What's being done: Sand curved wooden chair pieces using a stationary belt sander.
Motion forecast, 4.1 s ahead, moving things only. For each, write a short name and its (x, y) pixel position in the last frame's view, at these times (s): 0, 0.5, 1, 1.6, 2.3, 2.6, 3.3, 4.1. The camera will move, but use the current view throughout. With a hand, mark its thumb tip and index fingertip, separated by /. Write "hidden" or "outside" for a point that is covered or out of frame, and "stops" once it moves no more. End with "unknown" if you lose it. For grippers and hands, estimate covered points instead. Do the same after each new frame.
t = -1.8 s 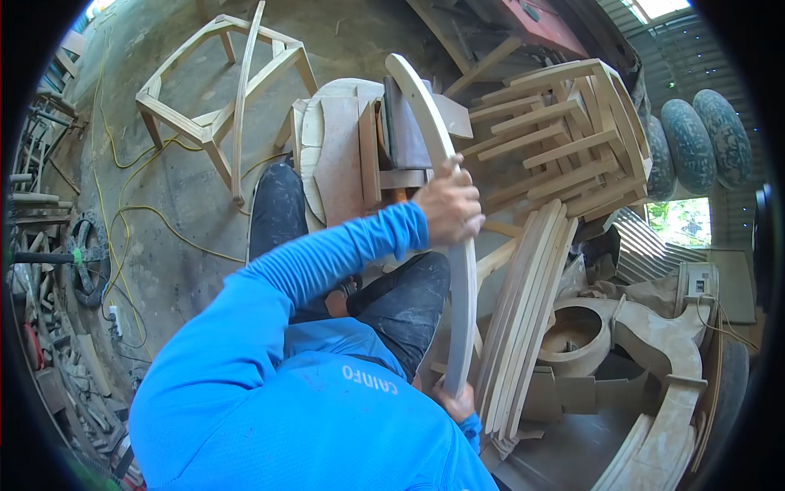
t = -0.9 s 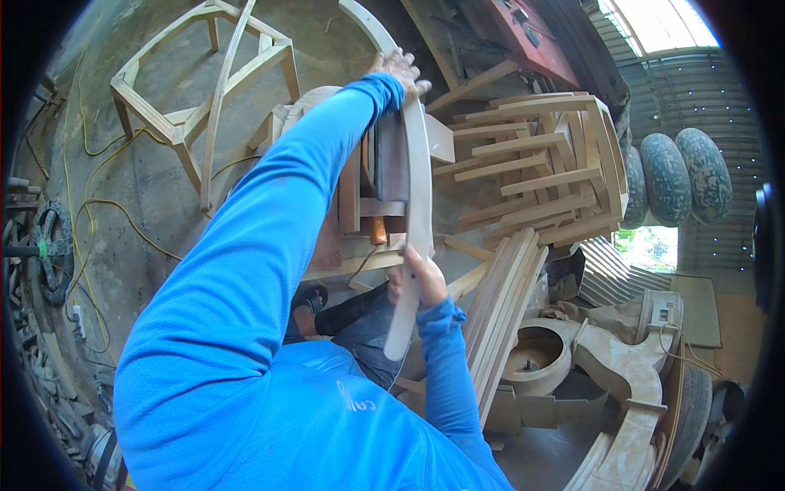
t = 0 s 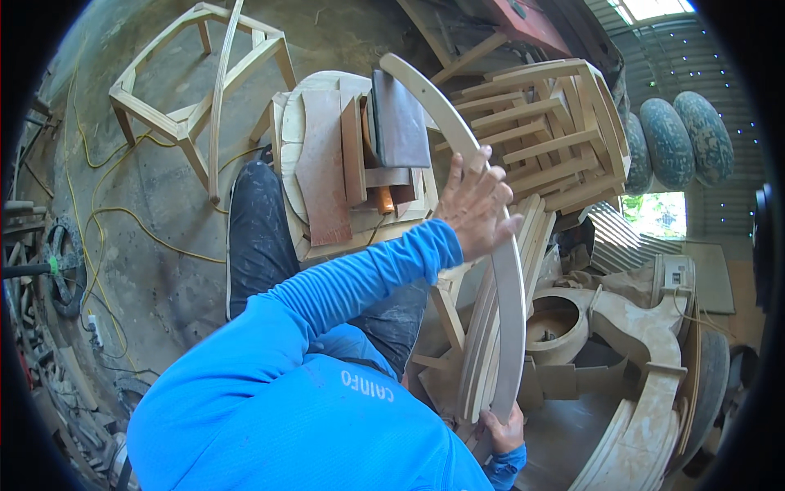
curved wooden chair rail: (503, 239) (430, 130) (440, 173) (517, 271) (528, 236) (579, 246) (559, 246) (586, 172)
left hand: (517, 221)/(504, 194) (404, 61)/(402, 50) (429, 127)/(425, 100) (506, 313)/(511, 252) (513, 260)/(516, 200) (575, 297)/(560, 230) (535, 222)/(553, 206) (514, 138)/(508, 120)
right hand: (484, 411)/(490, 401) (439, 216)/(454, 209) (441, 304)/(457, 292) (509, 447)/(516, 443) (526, 427)/(540, 419) (613, 464)/(626, 445) (669, 321)/(664, 294) (724, 217)/(711, 227)

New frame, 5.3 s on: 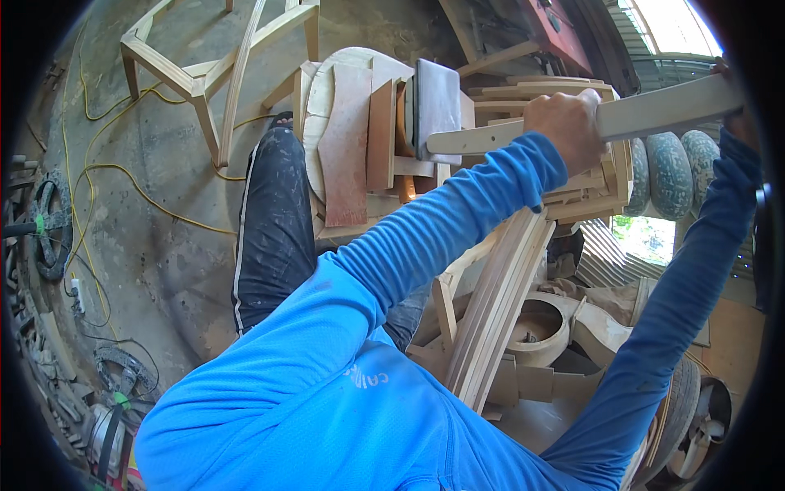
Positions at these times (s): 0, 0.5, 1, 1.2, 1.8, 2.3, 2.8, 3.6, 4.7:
curved wooden chair rail: (662, 108) (604, 138) (508, 188) (497, 154) (577, 249) (627, 228) (621, 176) (551, 197) (655, 227)
left hand: (594, 127)/(583, 107) (549, 114)/(548, 103) (450, 149)/(459, 103) (437, 112)/(443, 68) (531, 228)/(534, 200) (570, 179)/(577, 167) (543, 115)/(552, 101) (502, 125)/(518, 109) (622, 274)/(622, 227)

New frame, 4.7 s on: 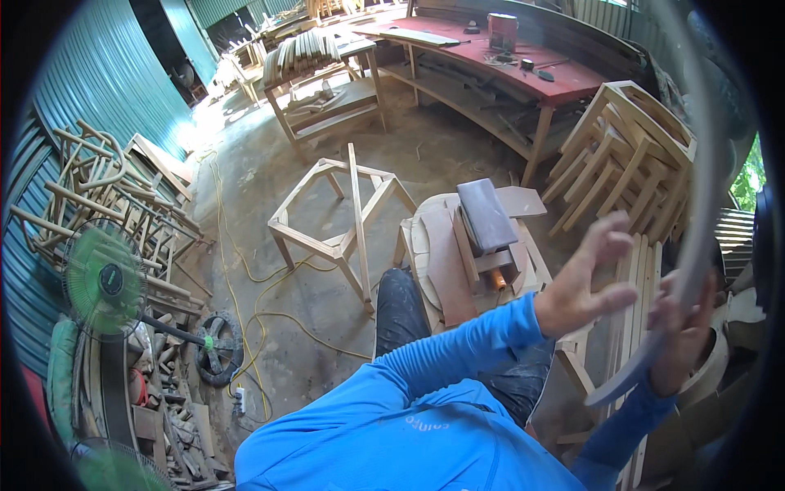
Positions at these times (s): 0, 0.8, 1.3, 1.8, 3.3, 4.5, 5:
curved wooden chair rail: (706, 184) (561, 313) (529, 263) (542, 283) (615, 268) (573, 154) (545, 79)
left hand: (632, 290)/(625, 234) (554, 272)/(551, 271) (510, 206)/(510, 202) (527, 228)/(525, 225) (597, 277)/(608, 259) (553, 177)/(539, 169) (555, 149)/(539, 147)
right hand: (671, 303)/(690, 265) (578, 423)/(600, 388) (541, 334)/(558, 300) (553, 371)/(574, 334) unknown

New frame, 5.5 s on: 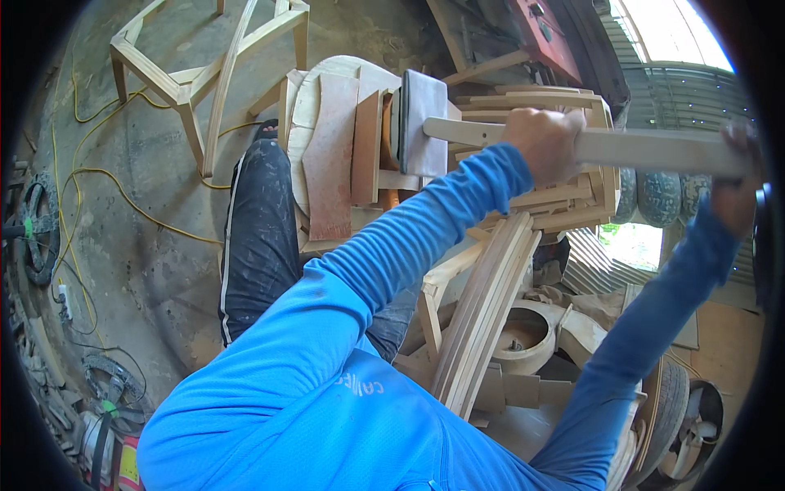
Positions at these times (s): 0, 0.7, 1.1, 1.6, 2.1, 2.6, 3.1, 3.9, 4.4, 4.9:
curved wooden chair rail: (638, 149) (499, 265) (495, 276) (472, 185) (481, 285) (491, 220) (501, 235) (450, 291) (455, 163) (426, 242)
left hand: (577, 152)/(567, 130) (475, 201)/(470, 167) (491, 208)/(479, 185) (460, 82)/(450, 60) (482, 206)/(475, 174) (479, 139)/(468, 121) (487, 185)/(481, 163) (441, 293)/(452, 286) (467, 131)/(458, 95) (449, 208)/(447, 178)

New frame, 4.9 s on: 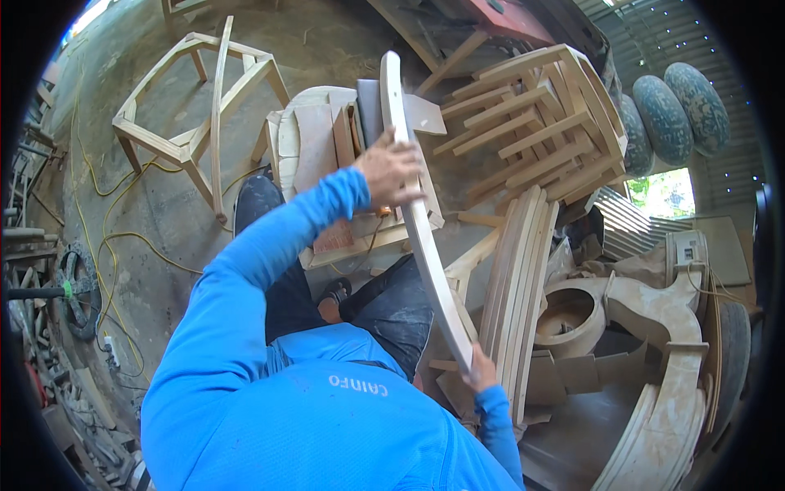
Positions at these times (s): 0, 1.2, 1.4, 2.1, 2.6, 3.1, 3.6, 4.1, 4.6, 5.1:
curved wooden chair rail: (420, 233) (426, 190) (443, 225) (454, 220) (420, 147) (462, 274) (414, 267) (396, 265) (387, 262) (432, 249)
left hand: (423, 191)/(417, 164) (421, 125)/(409, 101) (432, 152)/(423, 125) (449, 168)/(435, 137) (422, 225)/(407, 187) (444, 225)/(448, 234) (361, 158)/(406, 165) (331, 154)/(376, 157) (352, 158)/(363, 155) (393, 159)/(372, 136)
right hand: (460, 365)/(467, 346) (434, 299)/(430, 279) (445, 371)/(441, 352) (453, 347)/(454, 346) (440, 231)/(431, 245) (446, 427)/(448, 419) (476, 368)/(483, 363) (472, 359)/(479, 355) (466, 355)/(472, 350) (460, 366)/(474, 349)

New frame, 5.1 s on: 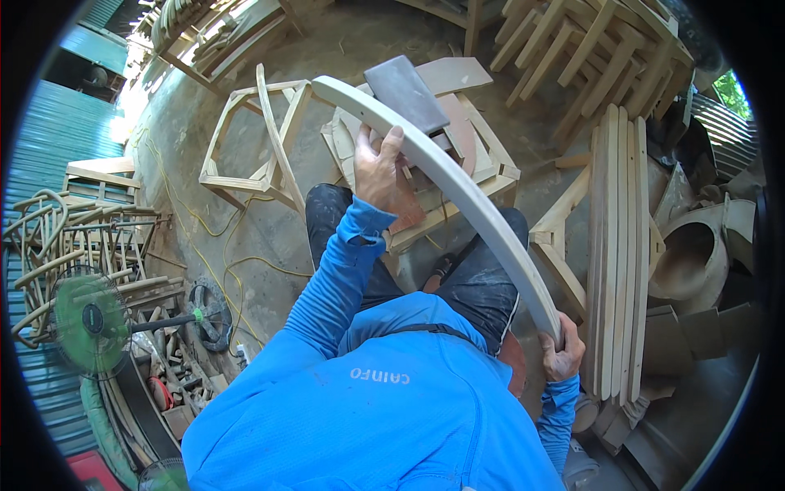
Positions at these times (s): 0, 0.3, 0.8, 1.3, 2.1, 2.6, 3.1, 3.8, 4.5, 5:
curved wooden chair rail: (472, 203) (482, 208) (483, 202) (487, 214) (482, 226) (488, 216) (486, 212) (480, 192) (473, 186) (458, 216)
left hand: (393, 129)/(380, 116) (430, 128)/(386, 101) (420, 100)/(385, 75) (440, 123)/(404, 92) (420, 117)/(388, 88) (413, 94)/(392, 69) (426, 109)/(403, 80) (413, 89)/(387, 66) (388, 79)/(356, 62) (362, 111)/(399, 86)
right hand: (541, 332)/(557, 311) (527, 331)/(542, 300) (508, 287)/(517, 261) (513, 319)/(526, 293) (503, 313)/(512, 286) (519, 278)/(506, 280) (511, 308)/(513, 292) (500, 272)/(511, 257) (490, 264)/(502, 247) (545, 332)/(558, 314)

